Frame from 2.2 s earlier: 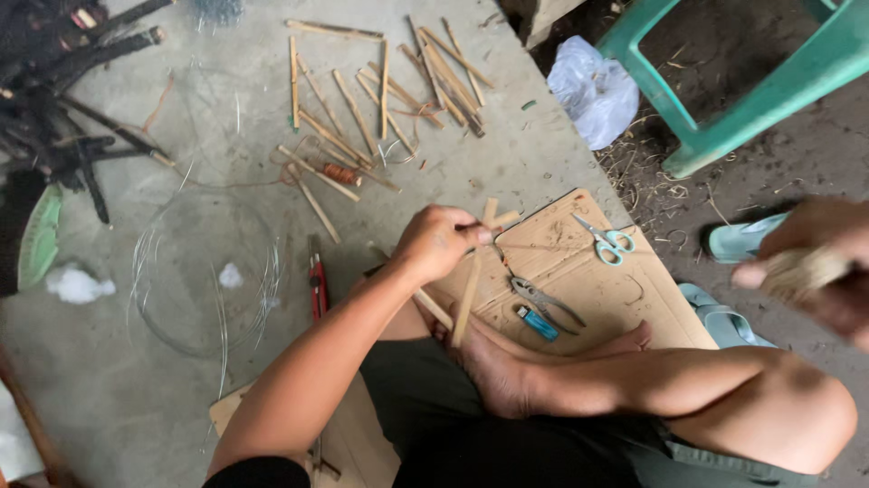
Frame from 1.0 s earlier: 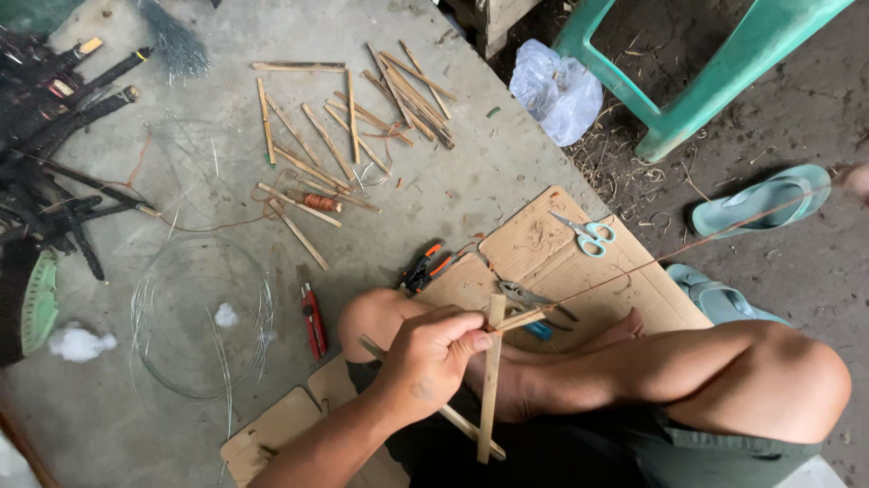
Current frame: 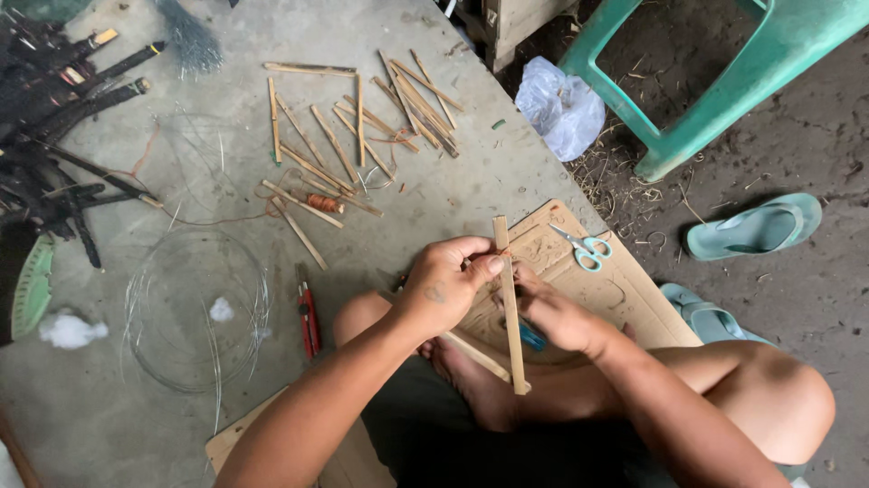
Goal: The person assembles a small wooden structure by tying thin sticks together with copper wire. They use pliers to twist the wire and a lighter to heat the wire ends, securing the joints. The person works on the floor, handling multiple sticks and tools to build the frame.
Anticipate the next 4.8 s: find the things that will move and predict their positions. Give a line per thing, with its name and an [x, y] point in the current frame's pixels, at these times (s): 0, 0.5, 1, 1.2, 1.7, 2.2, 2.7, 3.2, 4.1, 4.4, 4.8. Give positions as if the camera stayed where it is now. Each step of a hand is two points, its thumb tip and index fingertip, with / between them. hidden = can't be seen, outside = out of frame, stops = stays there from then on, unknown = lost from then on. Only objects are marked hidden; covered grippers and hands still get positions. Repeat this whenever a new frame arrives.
triangular wooden stick frame: [512, 314] [483, 281] [491, 300] [501, 305] [491, 283] [466, 251] [526, 282] [512, 309] [552, 317] [517, 284] [507, 285]
wooden dowel spool with copper wire: [505, 306] [523, 277] [513, 302] [482, 313] [497, 320] [606, 244] [724, 95] [562, 284] [555, 213] [503, 282] [574, 252]
left hand: [500, 259]/[503, 251] [462, 233]/[464, 227] [477, 250]/[476, 251] [491, 256]/[491, 259] [489, 250]/[485, 250] [458, 199]/[455, 195] [514, 224]/[513, 218] [507, 256]/[513, 239] [538, 273]/[540, 260] [502, 236]/[506, 233] [489, 232]/[492, 229]
right hand: [509, 310]/[488, 288] [533, 288]/[526, 273] [525, 306]/[512, 289] [496, 334]/[501, 265] [486, 326]/[480, 307] [607, 261]/[596, 230] [657, 117]/[658, 129] [590, 210]/[585, 208] [532, 247]/[529, 237] [501, 275]/[492, 273] [561, 238]/[550, 239]

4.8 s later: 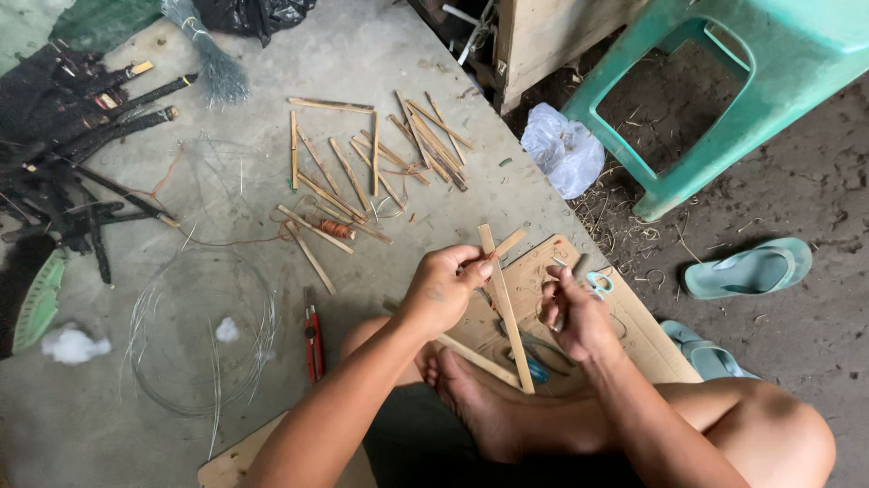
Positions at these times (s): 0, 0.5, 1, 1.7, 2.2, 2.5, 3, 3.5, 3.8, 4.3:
triangular wooden stick frame: [508, 316] [508, 305] [496, 291] [487, 299] [523, 357] [526, 361] [542, 381] [548, 357] [534, 356] [517, 322]
wooden dowel spool with copper wire: [570, 287] [496, 315] [492, 324] [570, 338] [643, 290] [653, 276] [703, 246] [540, 270] [503, 334] [511, 335]
left hand: [491, 264]/[494, 262] [495, 263]/[493, 267] [493, 266]/[492, 266] [474, 247]/[473, 251] [510, 298]/[512, 298] [512, 323]/[521, 311] [528, 338]/[532, 326] [533, 328]/[535, 315] [520, 301]/[525, 294] [502, 273]/[498, 271]
right hand: [558, 273]/[547, 274] [486, 343]/[521, 258] [481, 332]/[486, 308] [577, 350]/[574, 340] [595, 269]/[639, 276] [609, 257]/[645, 266] [645, 231]/[677, 245] [514, 283]/[540, 291] [489, 348]/[493, 346] [518, 325]/[511, 301]

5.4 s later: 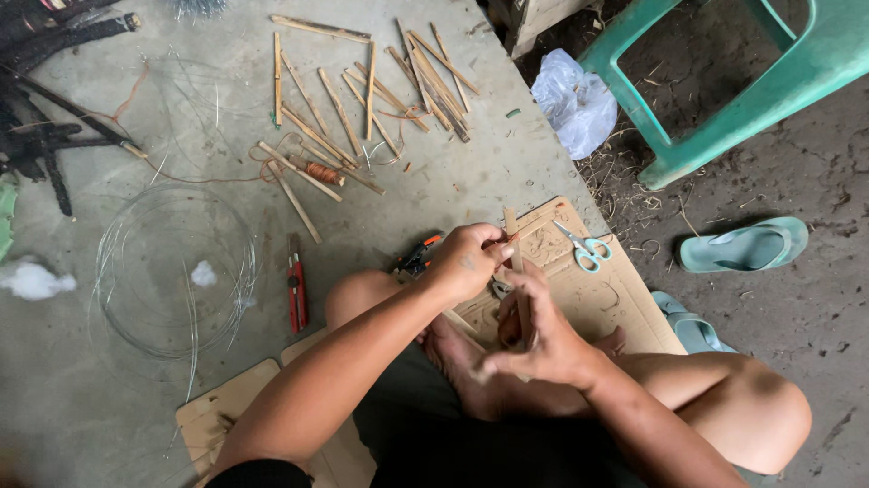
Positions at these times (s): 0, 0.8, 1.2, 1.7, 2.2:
triangular wooden stick frame: [521, 291] [496, 264] [488, 291] [513, 346] [536, 383]
wooden dowel spool with copper wire: [511, 325] [546, 364] [556, 279] [595, 289] [630, 263]
left hand: [510, 247]/[506, 248] [490, 218]/[485, 217] [491, 238]/[486, 241] [509, 299]/[512, 295] [527, 340]/[542, 328]
right hand: [491, 370]/[507, 273] [517, 391]/[508, 358] [589, 292]/[578, 263] [616, 295]/[602, 278] [608, 285]/[610, 273]

